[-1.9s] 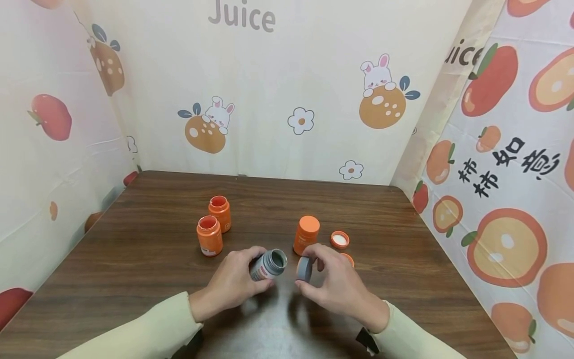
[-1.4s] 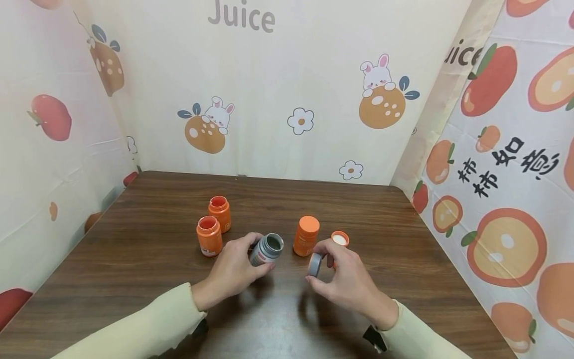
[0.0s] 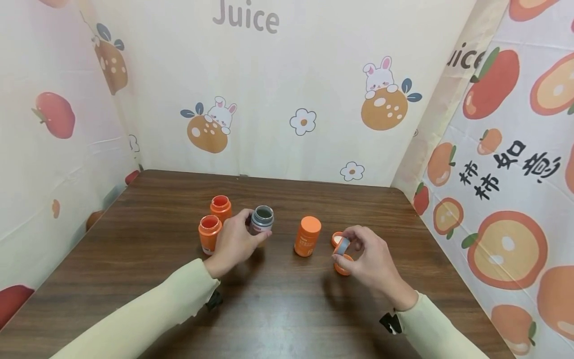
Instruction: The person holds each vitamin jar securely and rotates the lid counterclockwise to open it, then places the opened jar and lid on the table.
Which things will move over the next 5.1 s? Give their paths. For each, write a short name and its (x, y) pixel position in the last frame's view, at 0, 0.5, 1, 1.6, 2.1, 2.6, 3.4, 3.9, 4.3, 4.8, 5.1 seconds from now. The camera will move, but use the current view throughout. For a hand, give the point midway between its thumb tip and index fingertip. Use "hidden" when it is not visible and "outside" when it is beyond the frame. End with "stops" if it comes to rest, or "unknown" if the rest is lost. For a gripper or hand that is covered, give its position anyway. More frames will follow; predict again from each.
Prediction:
gray lid with orange interior: (343, 246) (348, 242) (352, 238) (359, 235) (359, 237) stops
left hand: (263, 226) (261, 222) (257, 220) (256, 221) (255, 222) (256, 222) (260, 214) (266, 213) (273, 217) (284, 229) (289, 237)
right hand: (340, 250) (348, 245) (355, 241) (363, 236) (364, 237) (363, 240) (364, 240) (363, 234) (356, 234) (348, 238) (343, 242)

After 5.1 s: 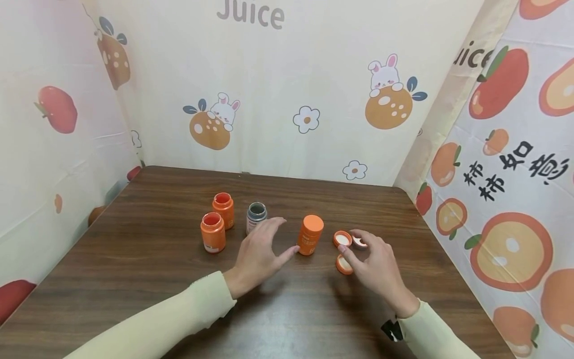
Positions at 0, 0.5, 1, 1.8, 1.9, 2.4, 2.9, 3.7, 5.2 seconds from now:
orange vitamin jar: (309, 238) (309, 238) (309, 238) (309, 238) (309, 238) (309, 237) (309, 236) (303, 237) (286, 249)
orange jar lid: (313, 223) (313, 223) (313, 223) (313, 223) (313, 223) (313, 223) (313, 223) (307, 226) (299, 241)
left hand: (292, 236) (296, 240) (299, 237) (307, 235) (308, 234) (312, 235) (313, 236) (308, 238) (292, 252)
right hand: (346, 242) (341, 248) (338, 254) (332, 263) (332, 265) (328, 272) (327, 273) (327, 269) (319, 261)

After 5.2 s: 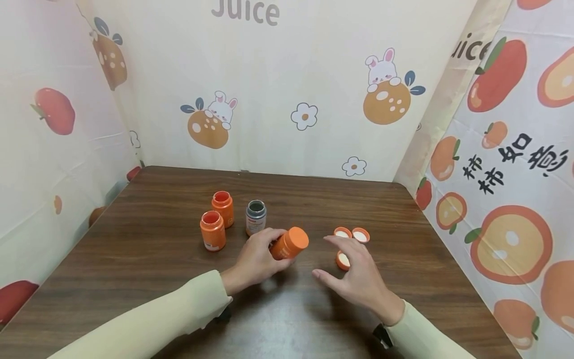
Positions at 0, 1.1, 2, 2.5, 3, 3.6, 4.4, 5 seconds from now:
orange vitamin jar: (285, 246) (282, 265) (282, 273) stops
orange jar lid: (298, 238) (297, 259) (297, 266) stops
left hand: (291, 250) (289, 271) (289, 279) stops
right hand: (318, 258) (305, 259) (294, 267) stops

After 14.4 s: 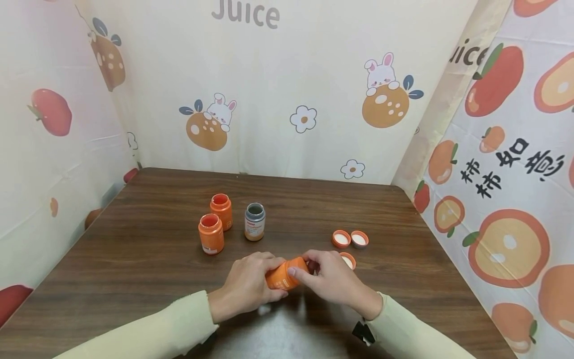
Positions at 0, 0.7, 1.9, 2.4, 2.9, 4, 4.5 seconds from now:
orange vitamin jar: (280, 275) (280, 275) (281, 276) (281, 276) (280, 272) (267, 252) (263, 249)
orange jar lid: (297, 267) (299, 270) (299, 268) (301, 269) (306, 266) (324, 260) (333, 254)
left hand: (288, 282) (288, 283) (288, 283) (288, 284) (285, 278) (270, 257) (265, 254)
right hand: (293, 272) (294, 274) (295, 271) (294, 271) (301, 271) (323, 263) (335, 259)

